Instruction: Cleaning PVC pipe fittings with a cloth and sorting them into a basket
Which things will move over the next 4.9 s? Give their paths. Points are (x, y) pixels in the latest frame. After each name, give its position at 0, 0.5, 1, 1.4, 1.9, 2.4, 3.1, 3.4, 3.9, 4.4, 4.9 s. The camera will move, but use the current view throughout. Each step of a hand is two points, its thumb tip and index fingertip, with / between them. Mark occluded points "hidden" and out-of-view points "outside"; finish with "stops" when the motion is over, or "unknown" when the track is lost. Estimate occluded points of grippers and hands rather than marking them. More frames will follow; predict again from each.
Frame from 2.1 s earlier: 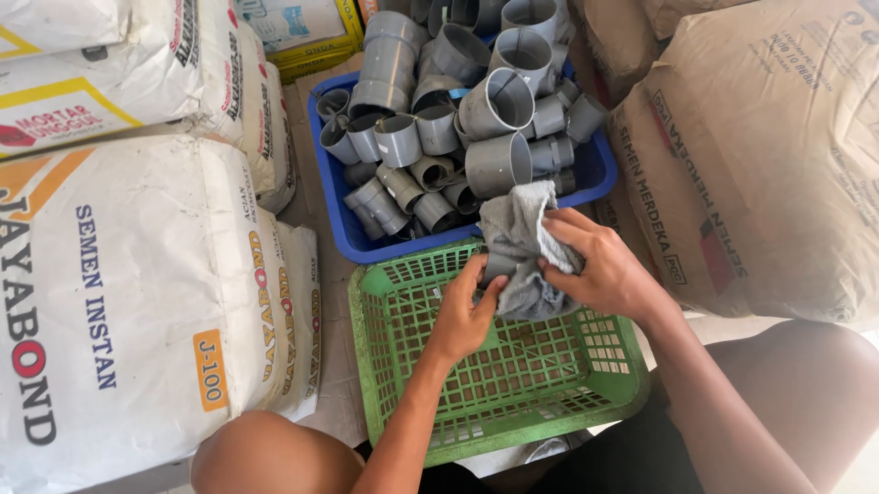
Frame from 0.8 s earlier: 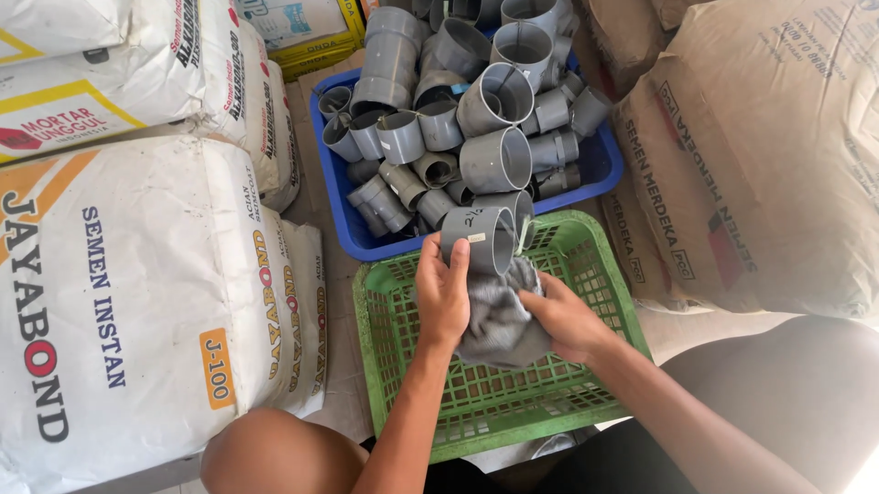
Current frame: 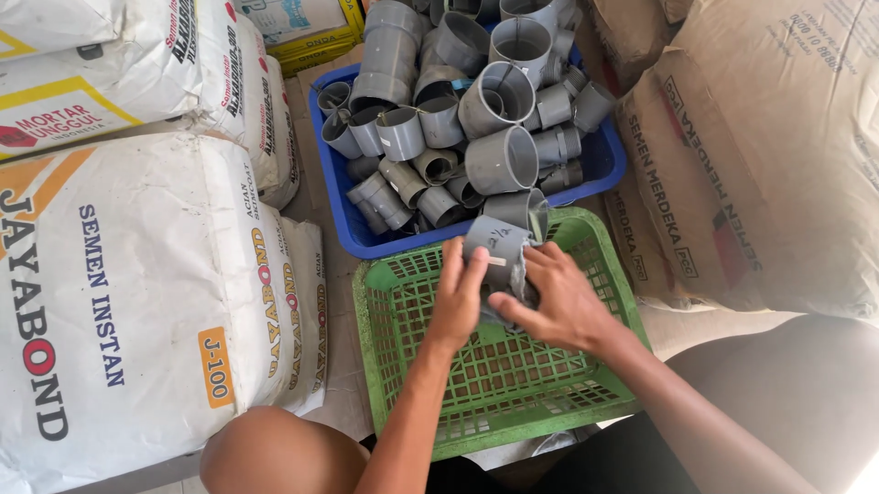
grey cleaning cloth: (514, 295) (525, 299) (569, 247) (510, 262) (542, 297) (530, 231) (538, 309) (564, 221) (532, 298) (580, 240) (559, 275)
grey PVC coupling marked 2½: (494, 252) (498, 256) (488, 249) (487, 236) (486, 220) (484, 234) (483, 224) (479, 232) (498, 239) (481, 246) (486, 246)
left hand: (483, 252)/(490, 244) (490, 256)/(489, 248) (483, 255)/(502, 235) (475, 254)/(497, 251) (467, 238)/(475, 234) (496, 256)/(504, 246) (461, 242)/(469, 245) (469, 236)/(475, 237) (506, 251)/(483, 243) (483, 251)/(476, 248) (493, 260)/(485, 243)
right hand: (496, 307)/(509, 294) (506, 302)/(521, 287) (573, 229)/(586, 218) (514, 314)/(527, 301) (551, 301)/(531, 275) (534, 264)/(542, 245) (533, 289)/(533, 268) (576, 234)/(588, 206) (507, 295)/(514, 275) (583, 224)/(591, 197) (577, 285)/(568, 271)

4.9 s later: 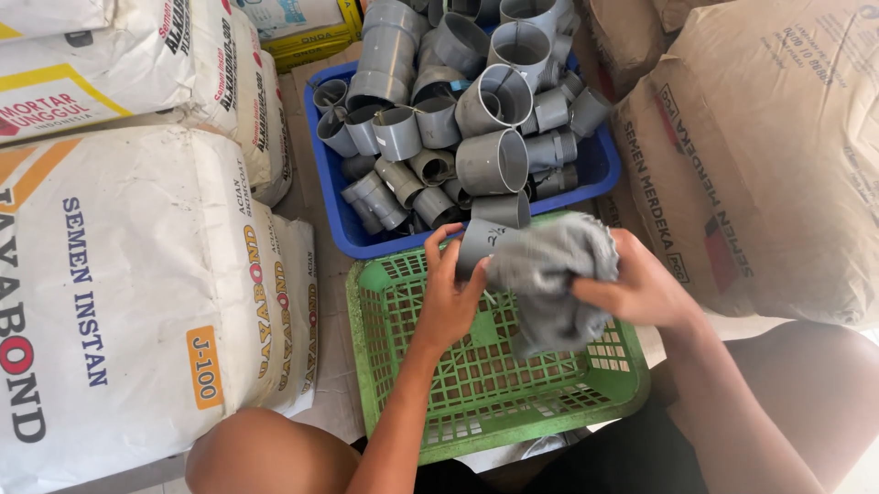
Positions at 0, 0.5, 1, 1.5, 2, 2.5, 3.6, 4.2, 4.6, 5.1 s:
grey cleaning cloth: (556, 279) (510, 261) (570, 330) (522, 294) (509, 262) (498, 265) (474, 256) (495, 280) (513, 243) (476, 216)
grey PVC coupling marked 2½: (483, 248) (490, 249) (497, 250) (486, 254) hidden hidden (504, 252) (525, 222) (543, 208) (533, 219)
left hand: (491, 262)/(482, 245) (485, 294)/(479, 233) (483, 258)/(487, 246) (476, 253)/(476, 260) (487, 295)/(472, 219) (511, 279)/(505, 259) (476, 274)/(474, 222) (509, 259)/(513, 280) (559, 339)/(505, 225) (560, 308)/(511, 234)
right hand: (575, 290)/(566, 275) (525, 313)/(528, 278) (539, 300)/(543, 280) (516, 312)/(509, 279) (500, 303)/(500, 273) (535, 252)/(529, 273) (511, 267)/(513, 266) (550, 235)/(545, 245) (548, 230)/(540, 239) (500, 249)/(506, 264)

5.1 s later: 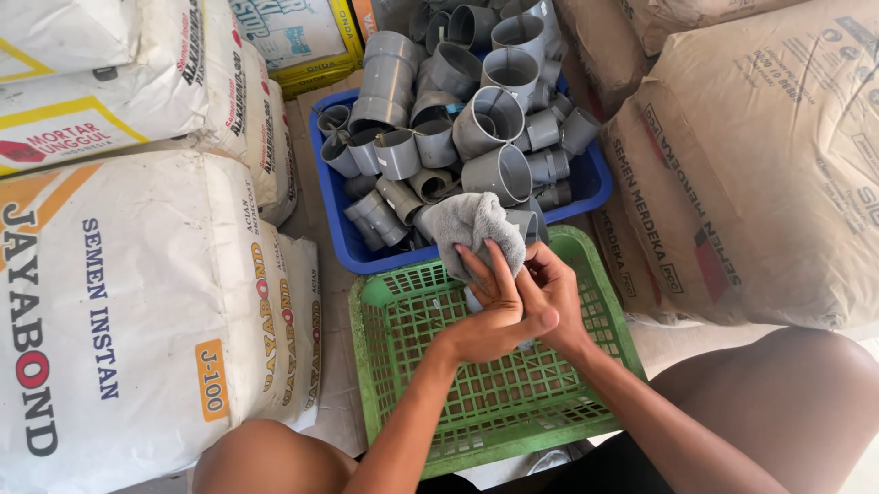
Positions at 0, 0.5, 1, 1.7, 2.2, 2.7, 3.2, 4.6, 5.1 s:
grey cleaning cloth: (470, 231) (459, 243) (484, 267) (485, 297) (472, 286) (479, 256) (481, 269) (514, 289) (489, 262)
grey PVC coupling marked 2½: (522, 231) (520, 234) (522, 237) (518, 240) (534, 220) (520, 234) (516, 233) (533, 215) (525, 220)
left hand: (552, 316)/(505, 247) (455, 242)/(429, 214) (481, 264)/(490, 287) (492, 263)/(507, 279) (432, 258)/(464, 276) (497, 255)/(469, 212) (475, 257)/(477, 234) (508, 315)/(520, 281) (495, 261)/(495, 233)
right hand: (492, 260)/(498, 275) (537, 245)/(530, 253) (539, 246)/(535, 255) (536, 254)/(535, 264) (551, 233)/(546, 242) (522, 259)/(520, 267) (538, 248)/(532, 258) (558, 228)/(545, 224) (555, 231)/(542, 223)

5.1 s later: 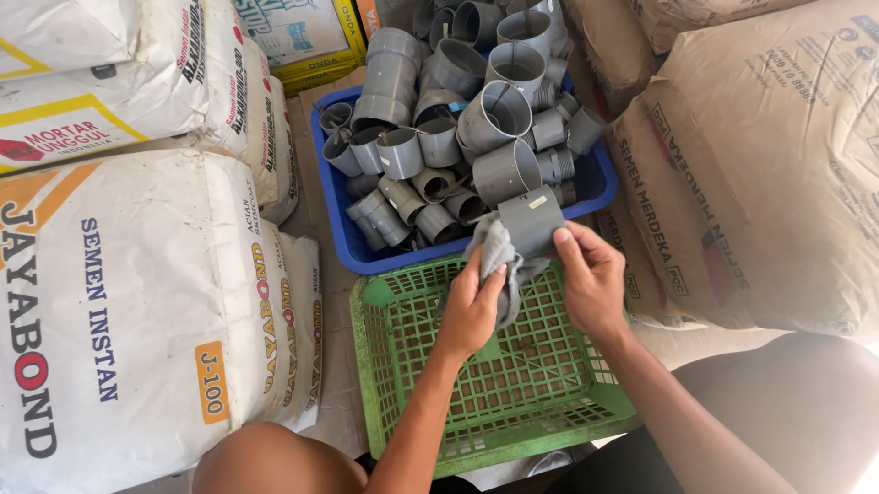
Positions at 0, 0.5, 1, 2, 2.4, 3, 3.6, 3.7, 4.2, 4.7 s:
grey cleaning cloth: (494, 263) (524, 289) (513, 274) (525, 287) (531, 313) (511, 315) (520, 304) (522, 294) (524, 324) (510, 315)
grey PVC coupling marked 2½: (532, 221) (522, 210) (509, 216) (494, 237) (501, 246) (488, 246) (472, 245) (473, 246) (477, 249) (482, 250)
left hand: (501, 263)/(500, 234) (527, 274)/(523, 253) (474, 240)/(461, 220) (520, 257)/(479, 235) (524, 269)/(485, 240) (511, 264)/(470, 237) (487, 253)/(453, 233) (490, 254)/(455, 233) (494, 265)/(456, 243) (505, 272)/(469, 250)
right hand: (562, 232)/(548, 224) (575, 230)/(551, 222) (526, 275)/(536, 212) (530, 264)/(537, 241) (534, 280)/(527, 274) (509, 293)/(503, 258) (535, 284)/(534, 235) (531, 275)/(539, 243) (538, 300)/(512, 279) (491, 319)/(490, 262)

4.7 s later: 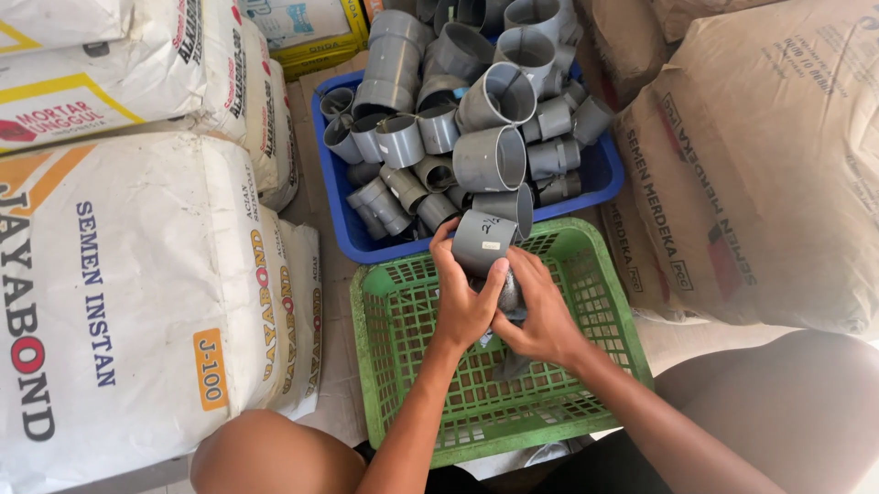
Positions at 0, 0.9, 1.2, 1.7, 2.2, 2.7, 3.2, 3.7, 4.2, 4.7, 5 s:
grey cleaning cloth: (511, 309) (530, 264) (495, 282) (554, 277) (525, 282) (533, 306) (518, 292) (527, 314) (528, 314) (537, 270) (490, 259)
grey PVC coupling marked 2½: (483, 243) (477, 232) (481, 233) (487, 234) (489, 238) (492, 243) (490, 243) (493, 240) (499, 243) (488, 233) (501, 259)
left hand: (507, 265)/(470, 243) (514, 250)/(486, 236) (509, 269)/(491, 248) (475, 243)/(483, 241) (500, 251)/(486, 234) (493, 249)/(479, 245) (495, 252)/(477, 245) (496, 250)/(478, 230) (502, 255)/(484, 234) (487, 238)/(483, 218) (510, 274)/(493, 244)
right hand: (491, 313)/(491, 255) (558, 256)/(594, 189) (530, 272)/(505, 243) (612, 234)/(600, 207) (487, 297)/(508, 246) (524, 295)/(519, 275) (504, 308)/(495, 258) (511, 279)/(513, 253) (495, 302)/(492, 267) (546, 290)/(568, 211) (532, 309)/(490, 259)

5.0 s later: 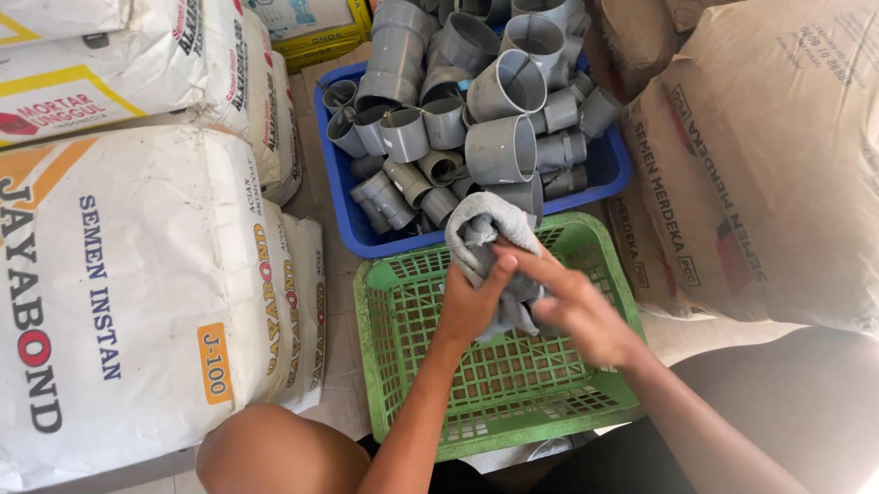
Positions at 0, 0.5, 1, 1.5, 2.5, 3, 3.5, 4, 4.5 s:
grey cleaning cloth: (494, 254) (507, 260) (447, 254) (498, 270) (514, 294) (504, 257) (491, 233) (494, 243) (543, 336)
grey PVC coupling marked 2½: (505, 254) (516, 243) (527, 233) (528, 237) (538, 234) (545, 230) (537, 228) (530, 226) (523, 223)
left hand: (515, 269)/(498, 238) (502, 259)/(461, 204) (421, 240)/(394, 214) (491, 234)/(502, 228) (533, 258)/(533, 252) (483, 242)/(499, 243) (516, 236)/(507, 217) (526, 293)/(519, 275) (534, 289)/(548, 270)
right hand: (537, 305)/(495, 254) (528, 250)/(514, 239) (548, 233)/(537, 233) (544, 235)/(536, 240) (552, 229)/(542, 233) (555, 230)/(541, 228) (530, 245)/(512, 250) (544, 241)/(528, 235) (545, 227)/(531, 222)

